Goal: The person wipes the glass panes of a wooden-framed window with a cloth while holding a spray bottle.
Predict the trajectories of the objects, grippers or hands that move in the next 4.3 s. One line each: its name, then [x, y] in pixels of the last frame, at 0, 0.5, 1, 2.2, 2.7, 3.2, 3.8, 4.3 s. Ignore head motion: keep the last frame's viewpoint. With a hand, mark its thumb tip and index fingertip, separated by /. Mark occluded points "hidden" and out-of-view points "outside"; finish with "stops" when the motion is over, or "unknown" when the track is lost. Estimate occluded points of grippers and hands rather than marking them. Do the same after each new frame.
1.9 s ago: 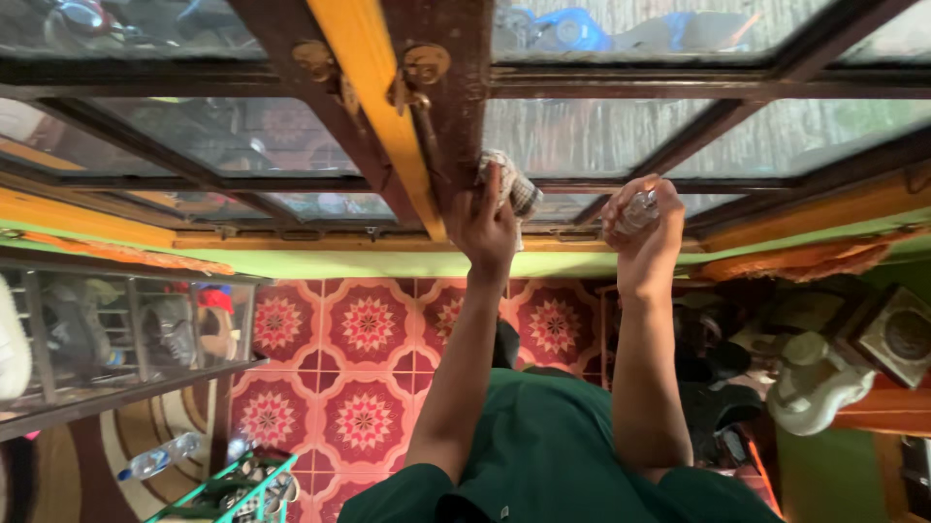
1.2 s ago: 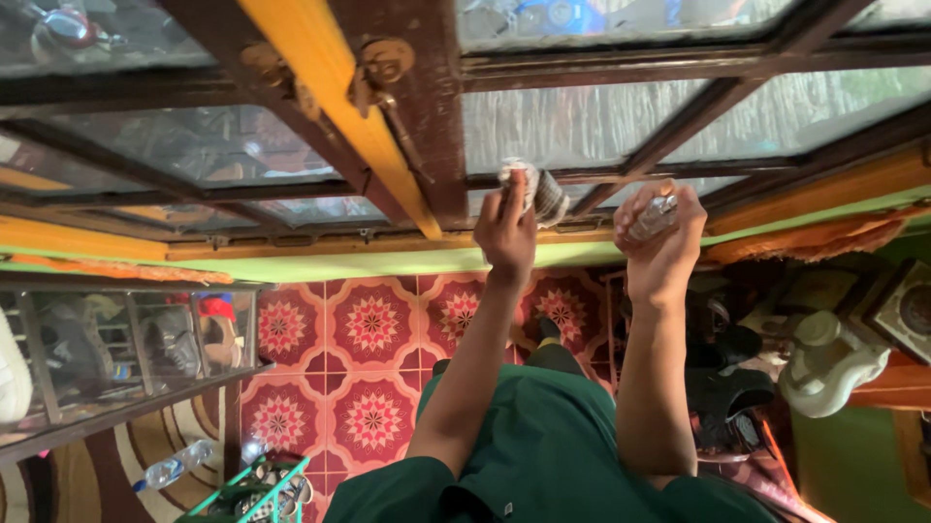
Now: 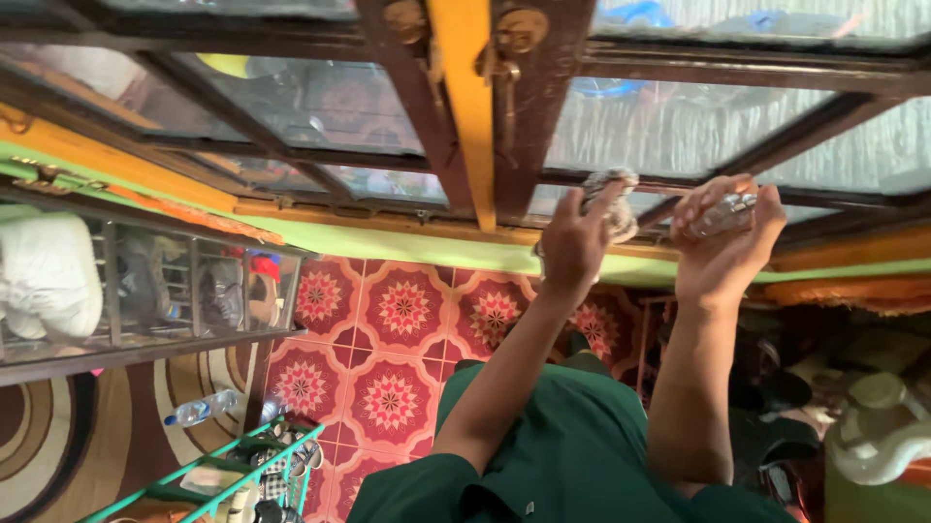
striped white cloth: [612, 206] [537, 236] [475, 269] [506, 236] [551, 216] [601, 209] [555, 204] [607, 206]
small clear spray bottle: [723, 215] [681, 231] [533, 233] [543, 241] [591, 244] [619, 244] [602, 248] [652, 254]
left hand: [607, 214]/[613, 182] [520, 221]/[518, 196] [459, 256]/[445, 227] [505, 242]/[494, 212] [545, 230]/[541, 194] [589, 213]/[592, 188] [548, 210]/[543, 185] [599, 202]/[609, 189]
right hand: [776, 190]/[713, 212] [713, 204]/[677, 224] [549, 208]/[530, 221] [547, 221]/[535, 233] [604, 227]/[588, 237] [641, 226]/[619, 236] [620, 227]/[599, 239] [674, 235]/[649, 245]

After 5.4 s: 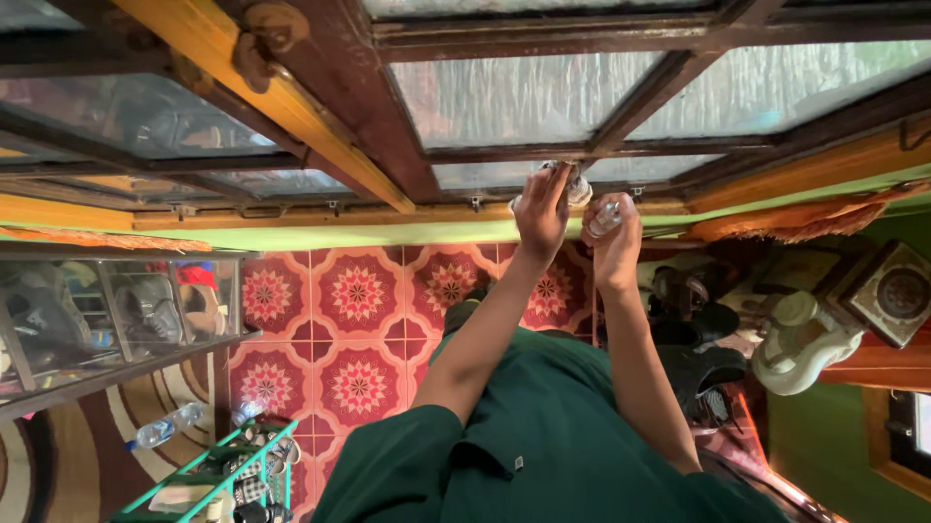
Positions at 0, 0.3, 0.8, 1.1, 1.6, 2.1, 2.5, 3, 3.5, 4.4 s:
striped white cloth: [569, 187] [569, 184] [568, 183] [553, 189] [443, 197] [446, 204] [532, 200] [576, 193] [570, 193] [491, 222]
small clear spray bottle: [605, 219] [607, 217] [599, 214] [595, 214] [541, 216] [530, 235] [578, 242] [604, 233] [605, 233] [534, 218]
left hand: [560, 192]/[565, 166] [565, 186]/[570, 168] [563, 190]/[570, 165] [550, 196]/[547, 189] [437, 199]/[430, 196] [445, 206]/[433, 201] [534, 195]/[526, 199] [574, 193]/[576, 171] [567, 194]/[569, 173] [490, 225]/[481, 211]
right hand: [628, 197]/[605, 207] [629, 196]/[605, 207] [620, 192]/[596, 206] [616, 192]/[593, 203] [558, 189]/[540, 205] [543, 209]/[527, 222] [596, 219]/[578, 230] [625, 210]/[601, 220] [628, 210]/[603, 220] [541, 199]/[531, 209]

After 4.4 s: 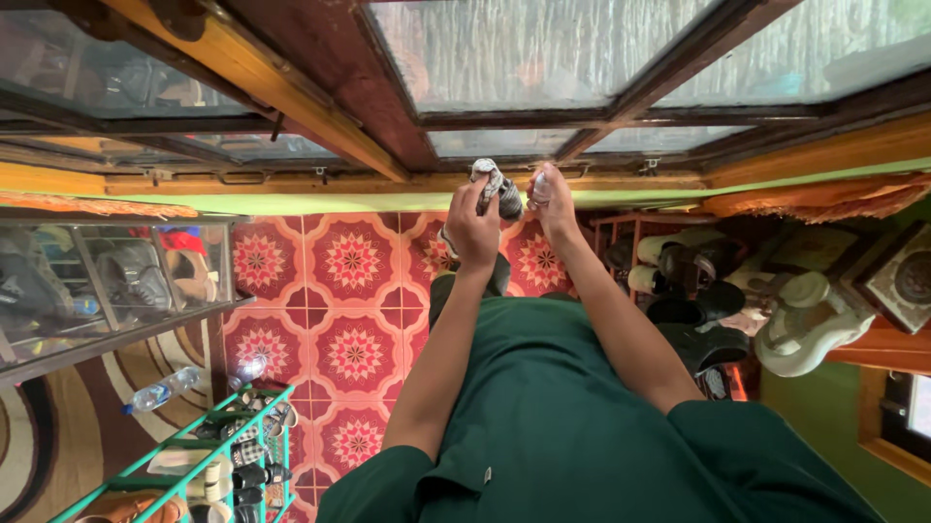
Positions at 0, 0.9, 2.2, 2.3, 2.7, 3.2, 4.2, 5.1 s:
striped white cloth: [496, 190] [554, 178] [554, 184] [546, 186] [511, 184] [537, 187] [463, 178] [485, 184]
small clear spray bottle: [541, 187] [603, 211] [583, 223] [578, 225] [571, 216] [589, 206] [532, 201] [540, 207]
left hand: [494, 193]/[486, 178] [551, 175]/[547, 160] [552, 180]/[552, 171] [537, 182]/[537, 174] [505, 180]/[500, 175] [526, 177]/[526, 170] [452, 174]/[443, 163] [465, 168]/[454, 162]
right hand: [549, 167]/[538, 178] [615, 188]/[600, 203] [588, 205]/[579, 216] [584, 203]/[575, 215] [579, 195]/[568, 205] [607, 186]/[593, 194] [547, 178]/[534, 187] [557, 188]/[543, 195]

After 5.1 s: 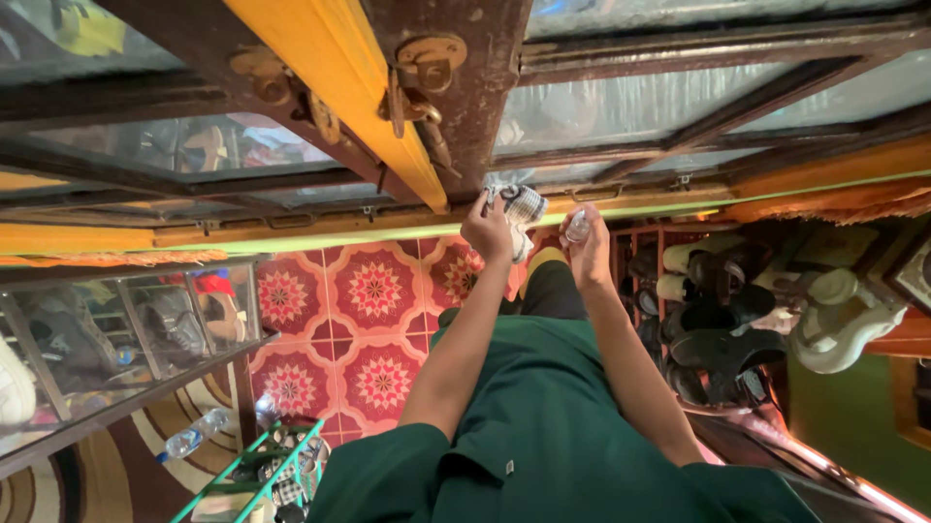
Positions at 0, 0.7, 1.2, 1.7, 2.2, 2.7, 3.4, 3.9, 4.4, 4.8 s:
striped white cloth: [518, 208] [550, 207] [577, 207] [637, 203] [692, 184] [744, 165] [817, 143] [837, 140] [851, 135] [874, 132]
small clear spray bottle: [576, 227] [620, 220] [653, 226] [701, 217] [755, 180] [773, 184] [837, 173] [866, 177] [875, 170] [919, 160]
left hand: [499, 194]/[487, 189] [539, 197]/[529, 193] [547, 190]/[533, 188] [621, 184]/[610, 176] [684, 183]/[675, 174] [728, 167]/[716, 157] [800, 153]/[792, 137] [827, 137]/[827, 124] [836, 133]/[846, 116] [867, 140]/[864, 115]
right hand: [592, 207]/[578, 215] [635, 201]/[620, 210] [670, 205]/[653, 215] [719, 198]/[699, 207] [774, 160]/[750, 173] [785, 163]/[766, 178] [858, 151]/[822, 171] [897, 157]/[853, 168] [907, 151]/[859, 163] [924, 158]/[906, 149]

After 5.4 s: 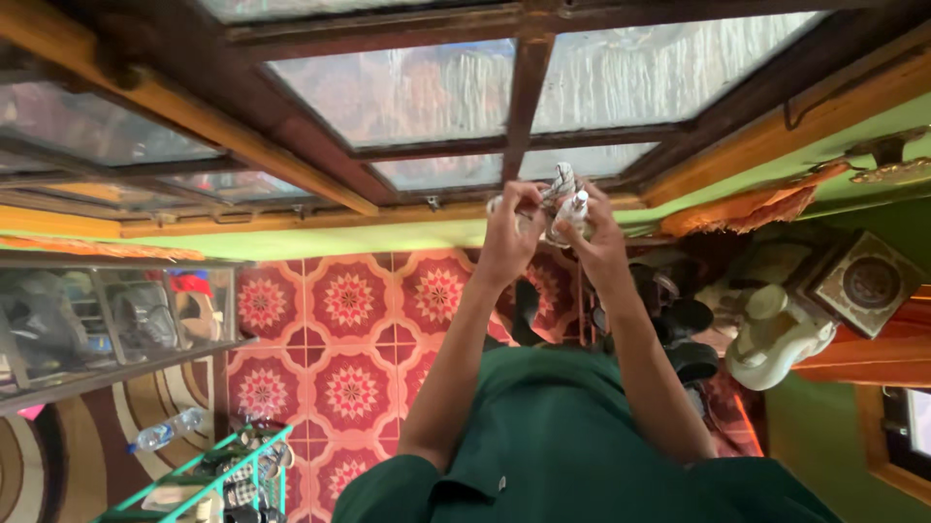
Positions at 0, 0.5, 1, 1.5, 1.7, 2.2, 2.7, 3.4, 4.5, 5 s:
striped white cloth: [557, 195] [475, 253] [478, 304] [502, 282] [510, 259] [560, 172] [581, 162] [534, 178] [512, 181] [535, 166]
small clear spray bottle: [576, 208] [475, 275] [448, 310] [431, 304] [447, 280] [518, 207] [525, 177] [464, 186] [424, 214] [483, 186]
left hand: [546, 210]/[538, 196] [476, 296]/[467, 268] [449, 335]/[461, 299] [418, 304]/[447, 292] [439, 288]/[458, 279] [534, 215]/[517, 192] [542, 184]/[537, 163] [482, 193]/[476, 175] [441, 220]/[439, 204] [503, 189]/[498, 177]
right hand: [556, 222]/[561, 201] [478, 287]/[484, 260] [483, 300]/[498, 290] [528, 278]/[548, 277] [534, 255]/[553, 249] [570, 161]/[584, 151] [598, 151]/[608, 143] [550, 149]/[560, 154] [546, 149]/[551, 153] [550, 143]/[555, 146]

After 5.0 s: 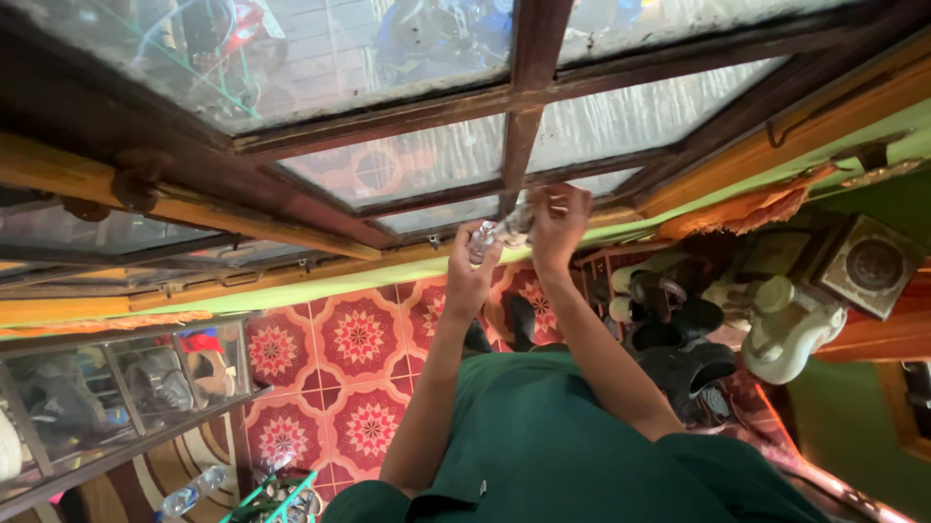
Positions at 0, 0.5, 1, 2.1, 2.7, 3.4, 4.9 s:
striped white cloth: [527, 214] [547, 205] [546, 207] [578, 195] [616, 191] [566, 198] [537, 217]
small clear spray bottle: [480, 241] [503, 233] [506, 222] [521, 219] [519, 216] [513, 220] [488, 250]
left hand: [499, 243]/[493, 231] [523, 233]/[514, 220] [524, 222]/[514, 208] [539, 219]/[532, 205] [535, 215]/[529, 201] [531, 216]/[523, 204] [505, 248]/[498, 236]
right hand: [538, 191]/[544, 193] [552, 181]/[565, 179] [543, 186]/[556, 181] [609, 164]/[622, 164] [655, 159]/[658, 162] [573, 173]/[586, 171] [553, 193]/[566, 190]

